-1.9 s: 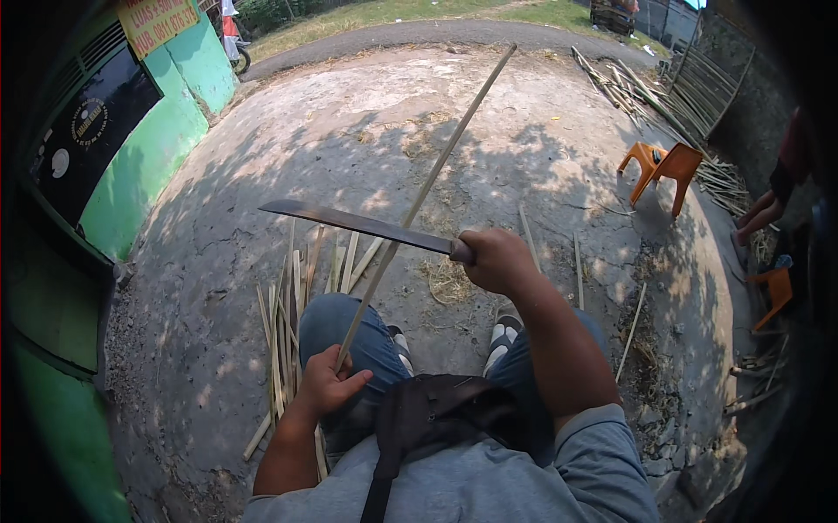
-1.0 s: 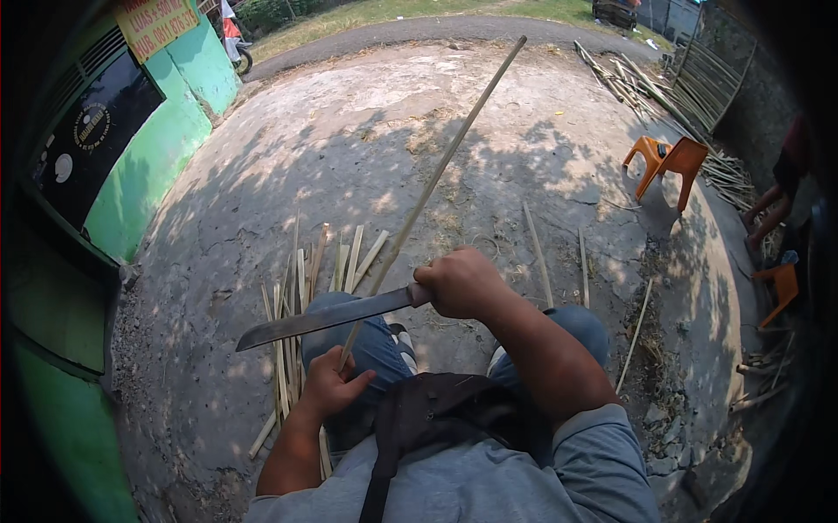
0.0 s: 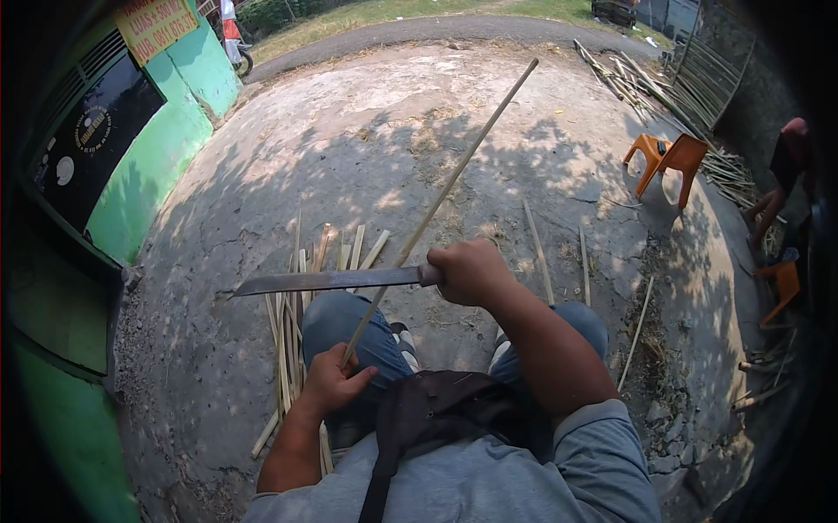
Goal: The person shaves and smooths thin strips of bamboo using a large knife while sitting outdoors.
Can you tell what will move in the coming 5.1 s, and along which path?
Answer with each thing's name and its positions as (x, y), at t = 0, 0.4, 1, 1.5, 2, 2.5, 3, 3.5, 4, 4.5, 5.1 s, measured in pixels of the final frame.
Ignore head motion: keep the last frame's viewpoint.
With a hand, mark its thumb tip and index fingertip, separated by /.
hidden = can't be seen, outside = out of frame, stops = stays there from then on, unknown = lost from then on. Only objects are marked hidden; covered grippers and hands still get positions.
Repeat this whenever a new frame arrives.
large knife (machete): (348, 278) (421, 189) (396, 191) (349, 324) (355, 315) (357, 312) (345, 315) (345, 302) (343, 319) (341, 293) (357, 255)
long thin bamboo strip: (432, 211) (435, 224) (426, 208) (428, 201) (420, 205) (417, 210) (416, 207) (412, 208) (420, 208) (423, 212) (408, 201)
right hand: (443, 272)/(444, 268) (488, 232)/(488, 230) (473, 235)/(476, 235) (437, 294)/(443, 286) (448, 284)/(450, 277) (445, 280)/(449, 275) (437, 284)/(437, 279) (432, 280)/(440, 276) (428, 294)/(428, 290) (430, 287)/(434, 282) (448, 266)/(447, 264)

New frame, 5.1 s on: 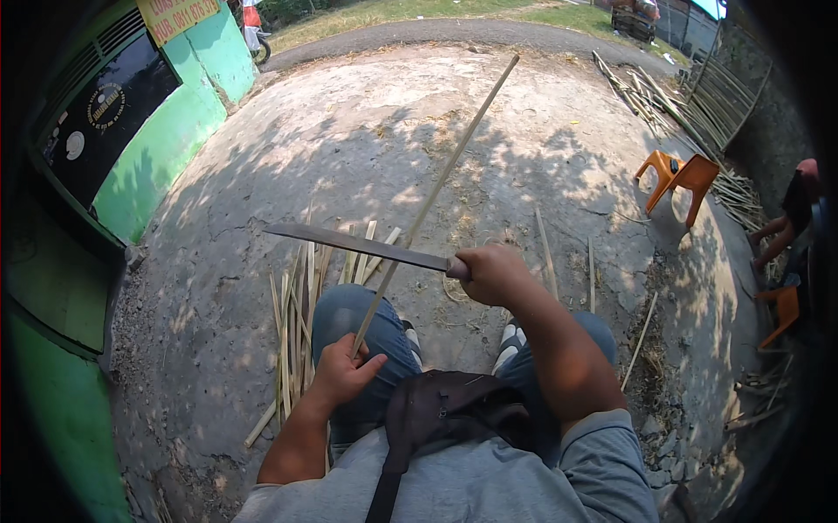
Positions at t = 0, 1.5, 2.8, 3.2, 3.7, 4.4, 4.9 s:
large knife (machete): (375, 248) (359, 279) (386, 242) (361, 286) (394, 220) (387, 225) (384, 222)
long thin bamboo strip: (429, 199) (424, 198) (442, 212) (439, 210) (436, 211) (434, 206) (423, 195)
right hand: (465, 266)/(464, 264) (451, 283)/(456, 278) (473, 261)/(474, 257) (456, 281)/(455, 277) (481, 255)/(475, 249) (473, 256)/(475, 253) (473, 253)/(476, 252)

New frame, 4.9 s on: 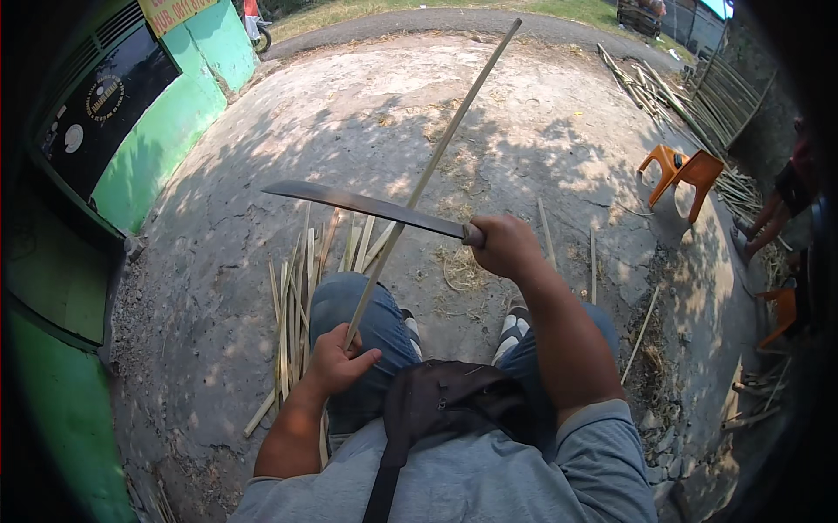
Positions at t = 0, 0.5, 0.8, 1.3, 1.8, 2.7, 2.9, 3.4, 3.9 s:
large knife (machete): (382, 209) (357, 252) (365, 235) (391, 199) (410, 171) (368, 229) (361, 272) (364, 268) (409, 196)
long thin bamboo strip: (423, 182) (435, 184) (427, 187) (419, 183) (430, 187) (437, 183) (443, 185) (440, 191) (443, 193)
right hand: (473, 242)/(476, 240) (461, 250)/(463, 249) (461, 253)/(461, 250) (474, 238)/(477, 237) (484, 218)/(487, 220) (466, 250)/(468, 246) (459, 255)/(459, 252) (464, 264)/(461, 262) (489, 237)/(488, 235)

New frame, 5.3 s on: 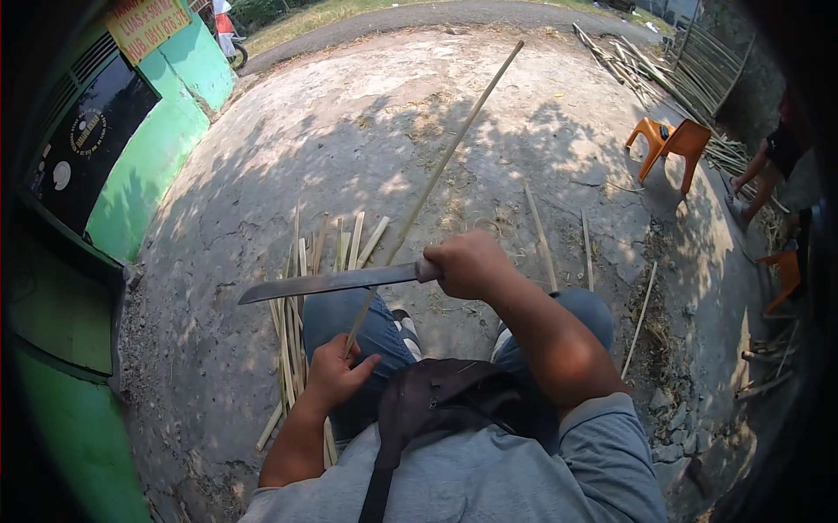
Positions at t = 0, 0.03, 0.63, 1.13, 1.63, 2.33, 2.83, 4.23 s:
large knife (machete): (348, 280) (348, 288) (346, 276) (396, 170) (414, 152) (417, 155) (347, 293) (347, 273)
right hand: (443, 268)/(443, 263) (443, 266)/(443, 262) (446, 258)/(444, 255) (471, 224)/(470, 221) (479, 216)/(473, 211) (481, 214)/(484, 213) (443, 266)/(442, 263) (446, 257)/(446, 253)

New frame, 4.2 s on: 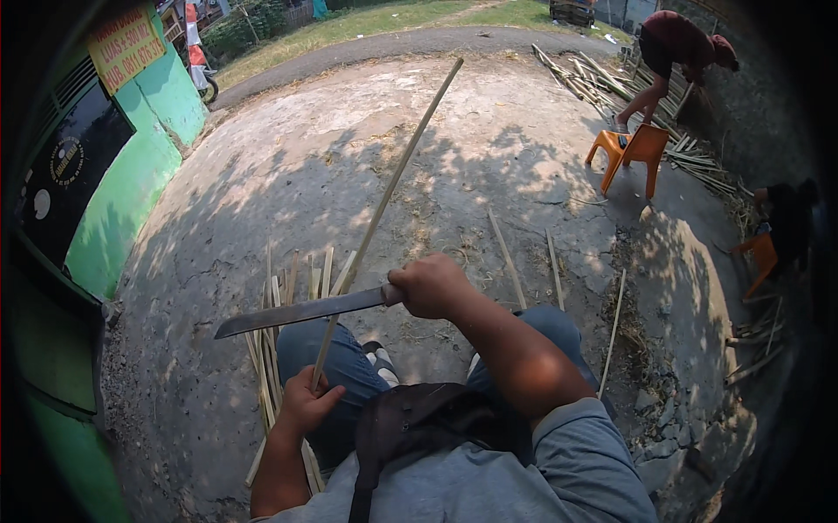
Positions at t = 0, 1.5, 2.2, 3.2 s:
large knife (machete): (317, 309) (355, 208) (353, 210) (315, 283)
long thin bamboo strip: (376, 218) (381, 227) (373, 225) (363, 203)
left hand: (344, 387)/(322, 387) (346, 392)/(326, 387) (343, 389)/(324, 386) (332, 383)/(318, 367)
right hand: (409, 288)/(409, 284) (428, 253)/(429, 252) (429, 255)/(430, 253) (410, 273)/(411, 269)

